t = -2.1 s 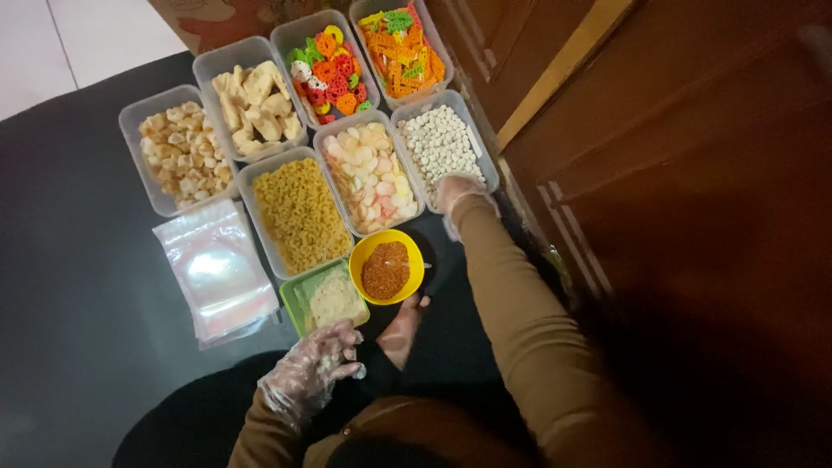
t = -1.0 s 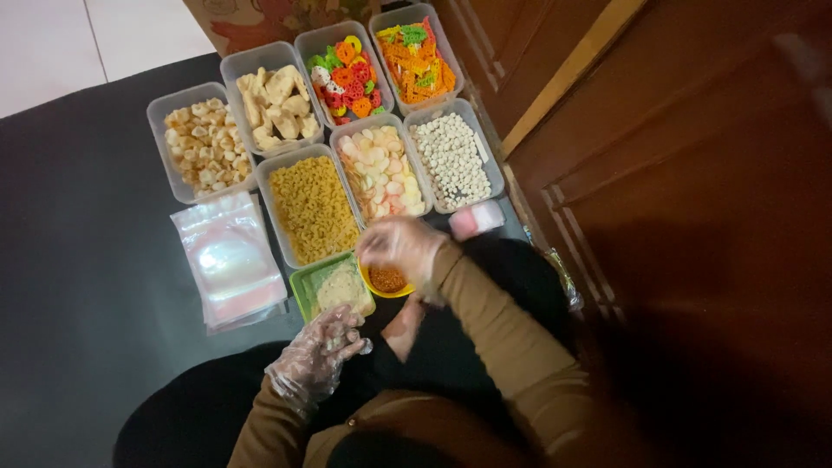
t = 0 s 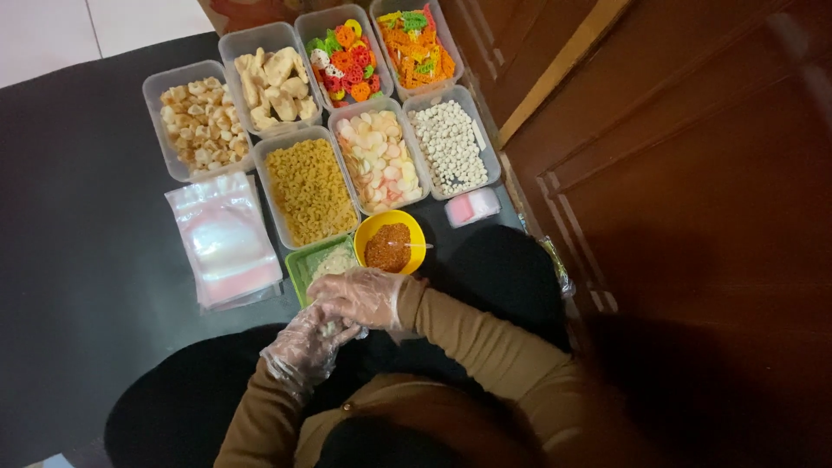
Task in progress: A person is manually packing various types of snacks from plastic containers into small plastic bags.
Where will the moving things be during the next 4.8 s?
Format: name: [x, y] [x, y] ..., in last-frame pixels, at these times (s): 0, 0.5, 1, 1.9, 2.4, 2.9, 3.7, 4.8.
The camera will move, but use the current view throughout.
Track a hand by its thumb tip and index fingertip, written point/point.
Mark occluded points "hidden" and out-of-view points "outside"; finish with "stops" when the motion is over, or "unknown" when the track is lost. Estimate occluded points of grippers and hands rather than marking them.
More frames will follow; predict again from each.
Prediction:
left hand: [335, 312]/[336, 296] [326, 307]/[338, 293] [334, 309]/[342, 292] [325, 309]/[346, 295] [324, 310]/[344, 298] [327, 302]/[349, 292] [332, 305]/[357, 293] [346, 343]/[362, 320]
right hand: [321, 303]/[308, 293] [434, 177]/[434, 168] [441, 187]/[445, 187] [346, 273]/[348, 268] [337, 301]/[340, 299] [347, 305]/[344, 294] [438, 184]/[443, 181] [336, 299]/[338, 291]

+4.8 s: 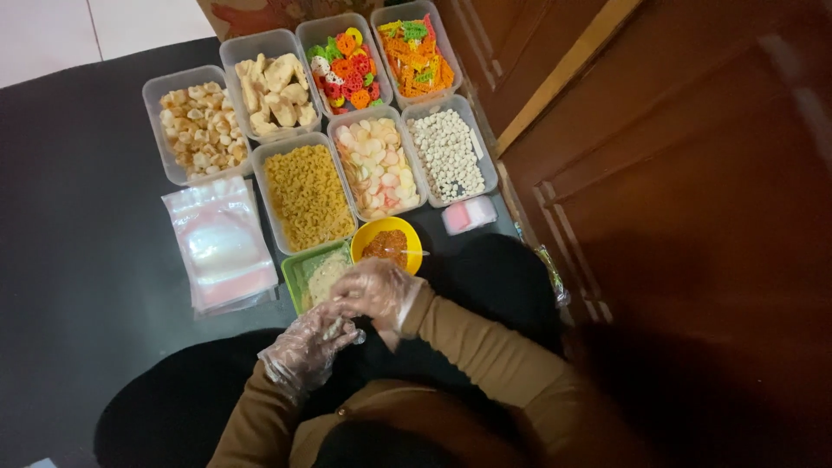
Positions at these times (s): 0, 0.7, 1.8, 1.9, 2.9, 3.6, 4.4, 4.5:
left hand: [338, 348]/[356, 326] [336, 353]/[351, 325] [337, 334]/[340, 308] [351, 327]/[349, 299] [331, 321]/[336, 307] [323, 308]/[338, 306] [314, 305]/[335, 295] [310, 305]/[332, 294]
right hand: [329, 304]/[331, 296] [388, 344]/[343, 321] [342, 312]/[326, 301] [329, 314]/[321, 295] [443, 180]/[450, 190] [340, 288]/[332, 275] [330, 308]/[329, 300] [337, 302]/[331, 289]

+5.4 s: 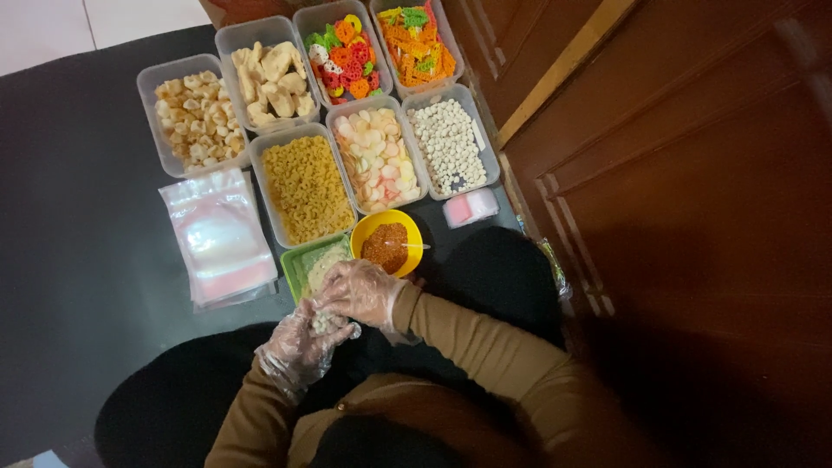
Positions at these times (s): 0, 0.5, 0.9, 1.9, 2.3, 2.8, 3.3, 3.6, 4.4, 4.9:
small clear plastic bag of white round snacks: [325, 320] [320, 319] [327, 307] [329, 305] [330, 305] [328, 307] [333, 301] [327, 309] [229, 258] [229, 258]
left hand: [305, 287]/[335, 291] [300, 294]/[329, 295] [326, 298]/[322, 291] [319, 296]/[317, 292] [330, 294]/[322, 294] [323, 291]/[320, 294] [332, 299]/[325, 284] [320, 299]/[317, 288] [180, 250]/[195, 247] [152, 278]/[160, 276]
right hand: [321, 312]/[321, 289] [321, 314]/[323, 296] [325, 292]/[329, 291] [327, 290]/[333, 284] [327, 294]/[332, 289] [321, 292]/[331, 290] [328, 270]/[344, 278] [360, 218]/[361, 220] [454, 201]/[498, 169] [459, 200]/[490, 188]

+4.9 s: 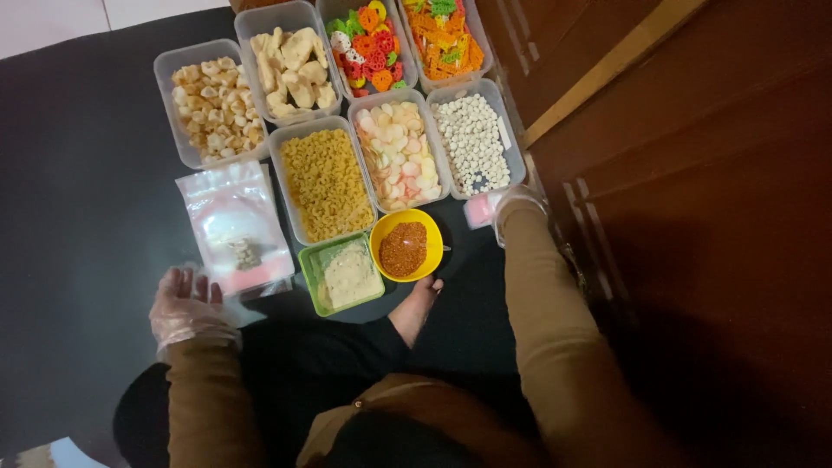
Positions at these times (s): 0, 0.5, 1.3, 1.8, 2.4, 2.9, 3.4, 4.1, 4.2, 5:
small clear plastic bag for macaroni snacks: [486, 208] [367, 288] [360, 318] [354, 319] [357, 317] [370, 314] [360, 318] [361, 333] stops
left hand: [172, 276]/[180, 273] [352, 317]/[352, 302] [361, 323]/[362, 330] [365, 317]/[359, 316] [362, 320]/[355, 327] [387, 343]/[372, 305] [372, 319]/[368, 297] [376, 338]/[378, 303] [368, 338]/[381, 312] [363, 338]/[380, 315]
right hand: [484, 205]/[515, 192] [386, 297]/[386, 291] [367, 316]/[369, 309] [355, 326]/[357, 307] [359, 308]/[366, 304] [369, 316]/[374, 309] [365, 325]/[362, 314] [364, 351]/[367, 337] [364, 353]/[368, 336] [361, 344]/[360, 328]

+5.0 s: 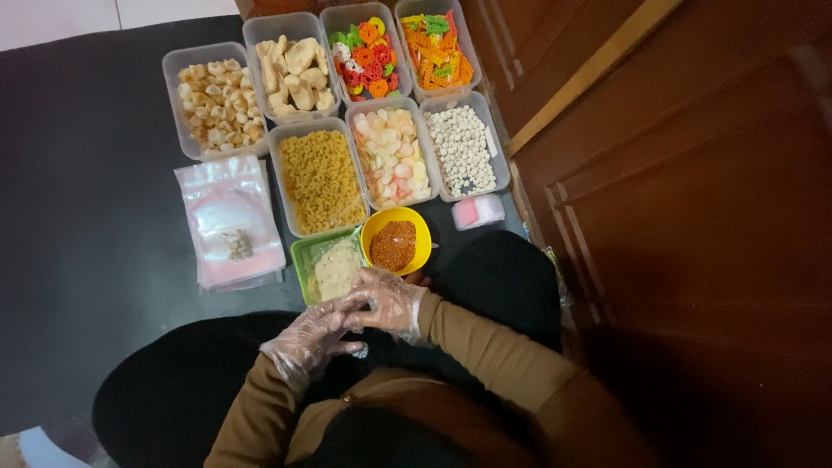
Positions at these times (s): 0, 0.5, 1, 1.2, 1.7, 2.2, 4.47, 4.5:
small clear plastic bag for macaroni snacks: [345, 320] [288, 292] [265, 282] [267, 278] [276, 274] [281, 277] [279, 268] [279, 269]
left hand: [348, 317]/[366, 299] [287, 278]/[288, 262] [270, 263]/[259, 256] [271, 263]/[265, 255] [284, 266]/[275, 252] [293, 268]/[284, 253] [280, 261]/[275, 245] [281, 262]/[276, 246]
right hand: [347, 325]/[345, 311] [348, 285]/[346, 268] [302, 227]/[318, 236] [318, 223]/[326, 229] [321, 230]/[331, 226] [344, 199]/[339, 212] [312, 203]/[312, 203] [313, 202]/[312, 202]

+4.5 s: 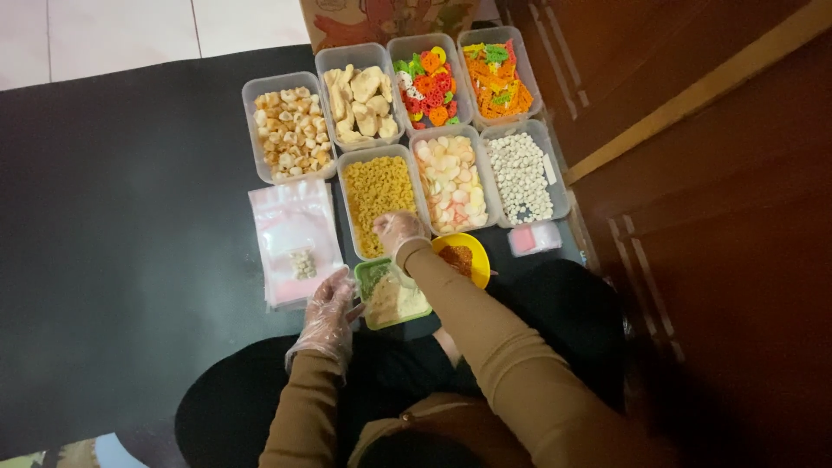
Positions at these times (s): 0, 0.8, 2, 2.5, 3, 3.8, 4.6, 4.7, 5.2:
small clear plastic bag for macaroni snacks: [348, 292] [373, 302] [349, 291] [362, 301] [348, 316] [373, 270] [332, 251] [329, 249] [348, 242]
left hand: [352, 287]/[345, 269] [359, 314]/[372, 293] [338, 276]/[337, 266] [362, 296]/[357, 274] [332, 294]/[340, 284] [388, 277]/[381, 252] [294, 240]/[317, 223] [291, 238]/[315, 222] [327, 227]/[336, 219]
right hand: [375, 225]/[373, 225] [363, 282]/[362, 275] [388, 240]/[391, 246] [388, 266]/[398, 266] [372, 250]/[375, 258] [390, 245]/[392, 222] [395, 233]/[396, 219] [384, 234]/[390, 223] [383, 226]/[376, 227]

